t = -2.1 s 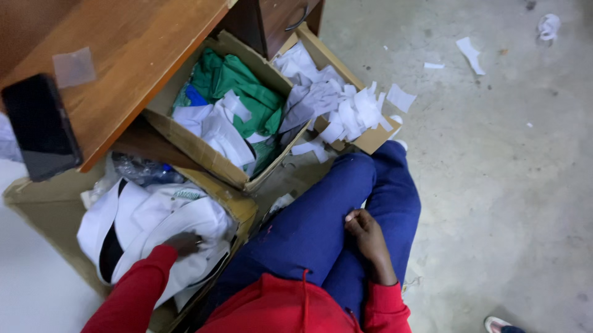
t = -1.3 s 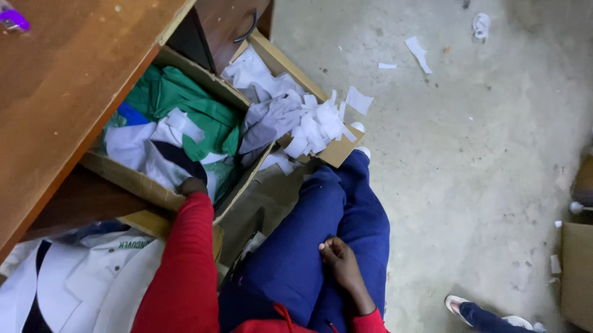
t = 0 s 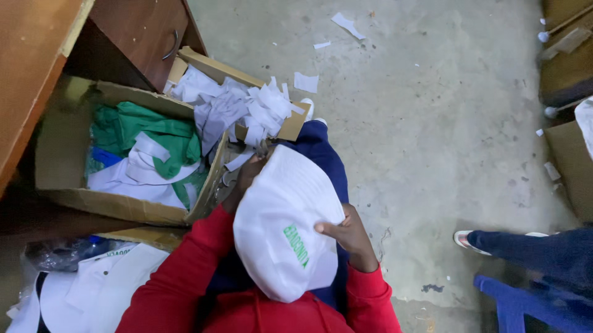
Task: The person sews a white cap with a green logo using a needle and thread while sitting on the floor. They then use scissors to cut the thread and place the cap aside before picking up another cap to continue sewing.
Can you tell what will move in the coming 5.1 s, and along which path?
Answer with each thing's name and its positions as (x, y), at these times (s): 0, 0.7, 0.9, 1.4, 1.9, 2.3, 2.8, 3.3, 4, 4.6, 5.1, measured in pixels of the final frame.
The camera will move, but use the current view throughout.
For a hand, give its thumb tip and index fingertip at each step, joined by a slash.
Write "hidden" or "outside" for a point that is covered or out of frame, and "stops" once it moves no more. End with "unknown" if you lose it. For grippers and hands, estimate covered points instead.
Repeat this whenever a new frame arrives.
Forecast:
white cap with green logo: (287, 225) (284, 230) (291, 230) (298, 229) stops
small thread snips: hidden (278, 160) (272, 165) (278, 232) (280, 237) (280, 238) (280, 237) (280, 238) (280, 233) (279, 241) (279, 239)
left hand: (269, 161)/(272, 165) (296, 167)/(297, 170) (287, 170)/(290, 162) (283, 247)/(284, 213) (278, 246)/(286, 227) (278, 248)/(287, 230) (276, 247)/(286, 229) (281, 245)/(289, 229) (278, 236)/(289, 226) (278, 252)/(284, 233) (278, 249)/(285, 232)
right hand: (315, 235)/(316, 222) (300, 250)/(282, 228) (320, 250)/(317, 250) (330, 254)/(307, 226) (333, 262)/(308, 234) (333, 263)/(310, 234) (333, 266)/(314, 236) (330, 264)/(308, 234) (331, 261)/(312, 234) (330, 258)/(312, 236) (330, 260)/(310, 242)

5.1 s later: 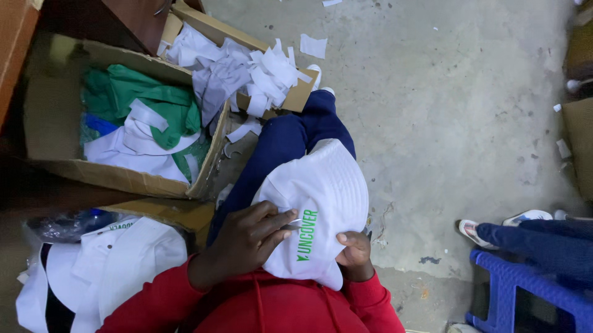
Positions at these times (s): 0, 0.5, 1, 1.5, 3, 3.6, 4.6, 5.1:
left hand: (289, 236)/(297, 218) (289, 236)/(297, 218) (289, 242)/(296, 222) (291, 241)/(298, 222) (287, 236)/(301, 225) (293, 236)/(303, 225) (296, 247)/(303, 228) (292, 246)/(300, 228)
right hand: (340, 243)/(319, 224) (341, 245)/(323, 218) (340, 239)/(335, 236) (343, 242)/(343, 239) (339, 234)/(322, 216) (339, 236)/(327, 219) (342, 236)/(328, 216) (341, 236)/(323, 217)

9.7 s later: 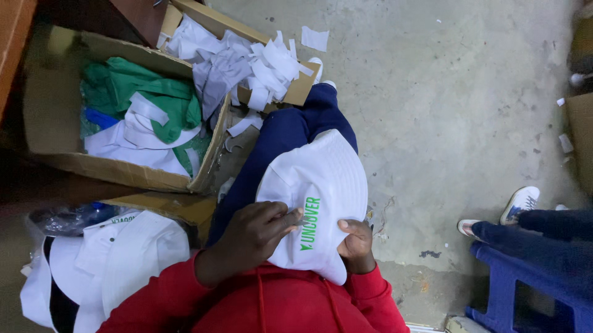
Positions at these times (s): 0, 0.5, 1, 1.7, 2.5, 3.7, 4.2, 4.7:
small thread snips: (297, 224) (295, 228) (297, 229) (302, 229) (303, 229) (300, 228) (301, 236) (303, 234)
left hand: (295, 232)/(302, 218) (297, 239)/(301, 221) (298, 242)/(301, 222) (301, 241)/(306, 222) (303, 238)/(308, 224) (298, 237)/(305, 219) (299, 246)/(304, 229) (301, 246)/(306, 230)
right hand: (340, 228)/(324, 200) (331, 233)/(337, 224) (342, 231)/(339, 226) (340, 221)/(321, 200) (338, 222)/(323, 203) (338, 220)/(325, 199) (340, 211)/(316, 201) (337, 211)/(312, 205)

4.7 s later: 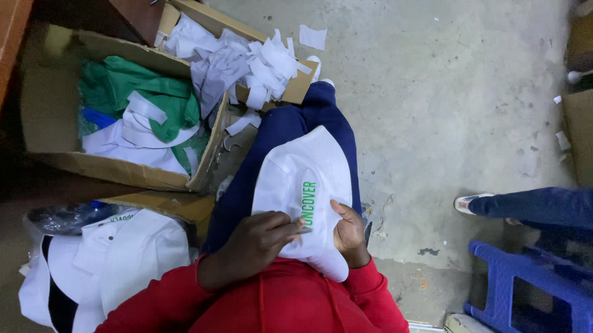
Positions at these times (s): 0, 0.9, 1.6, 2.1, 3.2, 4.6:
white cap with green logo: (305, 199) (304, 199) (304, 199) (319, 195) stops
small thread snips: (300, 230) (298, 227) (292, 217) (296, 230) stops
left hand: (298, 242)/(304, 226) (297, 239)/(303, 221) (291, 228)/(295, 209) (296, 242)/(300, 222) (294, 241)/(300, 222) (290, 237)/(297, 223)
right hand: (335, 208)/(310, 202) (334, 211)/(309, 201) (318, 236)/(301, 209) (328, 233)/(327, 203) (323, 234)/(321, 207) (322, 233)/(324, 203)

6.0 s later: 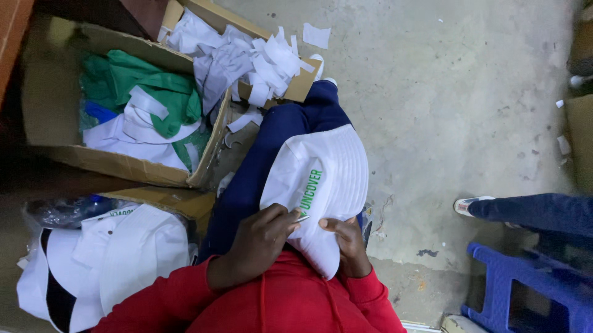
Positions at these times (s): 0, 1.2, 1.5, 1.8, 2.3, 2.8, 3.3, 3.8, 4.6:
white cap with green logo: (316, 192) (321, 189) (315, 190) (316, 189) (310, 192) (293, 190) (304, 192) (311, 190) (313, 194)
small thread snips: (299, 219) (297, 216) (282, 254) (282, 189) (261, 179) (291, 197) (288, 213) (290, 208) (295, 208)
left hand: (296, 230)/(301, 217) (292, 224)/(300, 210) (301, 273)/(309, 277) (284, 190)/(295, 164) (272, 182)/(283, 155) (296, 201)/(311, 190) (292, 217)/(303, 188) (300, 228)/(302, 190) (302, 219)/(305, 200)
right hand: (320, 229)/(315, 200) (320, 226)/(316, 202) (325, 232)/(316, 196) (328, 237)/(317, 200) (328, 239)/(314, 208) (300, 209)/(298, 183) (312, 221)/(300, 205) (308, 223)/(310, 199) (308, 229)/(314, 201)

